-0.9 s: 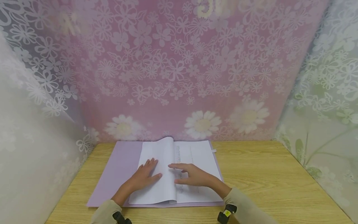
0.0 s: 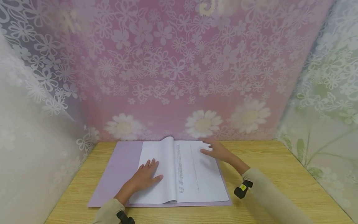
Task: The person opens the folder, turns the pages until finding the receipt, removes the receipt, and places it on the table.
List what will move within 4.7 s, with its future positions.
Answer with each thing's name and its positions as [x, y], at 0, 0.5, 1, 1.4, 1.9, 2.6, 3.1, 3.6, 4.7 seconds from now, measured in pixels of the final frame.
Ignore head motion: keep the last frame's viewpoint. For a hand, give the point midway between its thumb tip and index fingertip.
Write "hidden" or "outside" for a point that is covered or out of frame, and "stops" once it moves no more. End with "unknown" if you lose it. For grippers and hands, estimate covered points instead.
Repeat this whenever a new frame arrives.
white paper page: [198, 170] [198, 170] [198, 170] [198, 170] [198, 170] [198, 168] [197, 169] [195, 169] [182, 168]
right hand: [203, 145] [211, 143] [213, 145] [213, 146] [212, 142] [212, 144] [209, 155] [201, 162] [188, 169]

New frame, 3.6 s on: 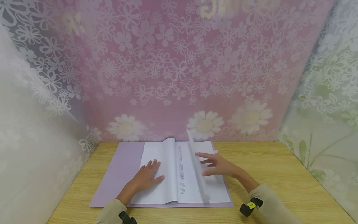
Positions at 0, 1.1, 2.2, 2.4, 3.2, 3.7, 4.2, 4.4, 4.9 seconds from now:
white paper page: [196, 169] [183, 168] [174, 171] [170, 172] [160, 170] [156, 172] stops
right hand: [203, 163] [189, 169] [180, 171] [180, 173] [176, 177] [179, 174] [193, 157] [201, 150] [212, 147]

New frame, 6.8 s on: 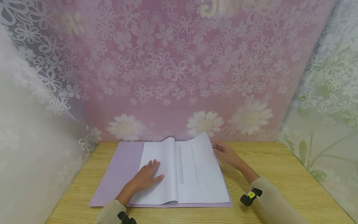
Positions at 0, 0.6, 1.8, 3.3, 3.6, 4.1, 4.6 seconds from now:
white paper page: [199, 169] [198, 168] [188, 166] [176, 168] [173, 169] [161, 170] [157, 171]
right hand: [215, 145] [213, 154] [195, 163] [186, 168] [184, 167] [178, 173] [176, 177]

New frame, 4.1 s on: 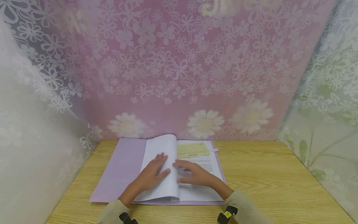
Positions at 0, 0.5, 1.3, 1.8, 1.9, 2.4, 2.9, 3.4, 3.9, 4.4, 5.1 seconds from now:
pale yellow receipt: [193, 150] [193, 150] [193, 150] [193, 150] [193, 150] [191, 149] [191, 149] [190, 148] [191, 146] [197, 142] [215, 138]
right hand: [179, 171] [177, 175] [181, 164] [199, 147] [201, 145] [208, 146] [208, 147] [209, 146] [211, 144] [216, 138] [235, 133]

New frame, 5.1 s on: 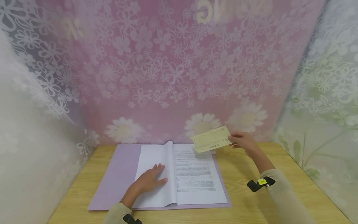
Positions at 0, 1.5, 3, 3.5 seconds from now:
pale yellow receipt: [212, 139] [236, 150] [237, 158] [238, 158]
right hand: [232, 135] [256, 147] [258, 157] [258, 158]

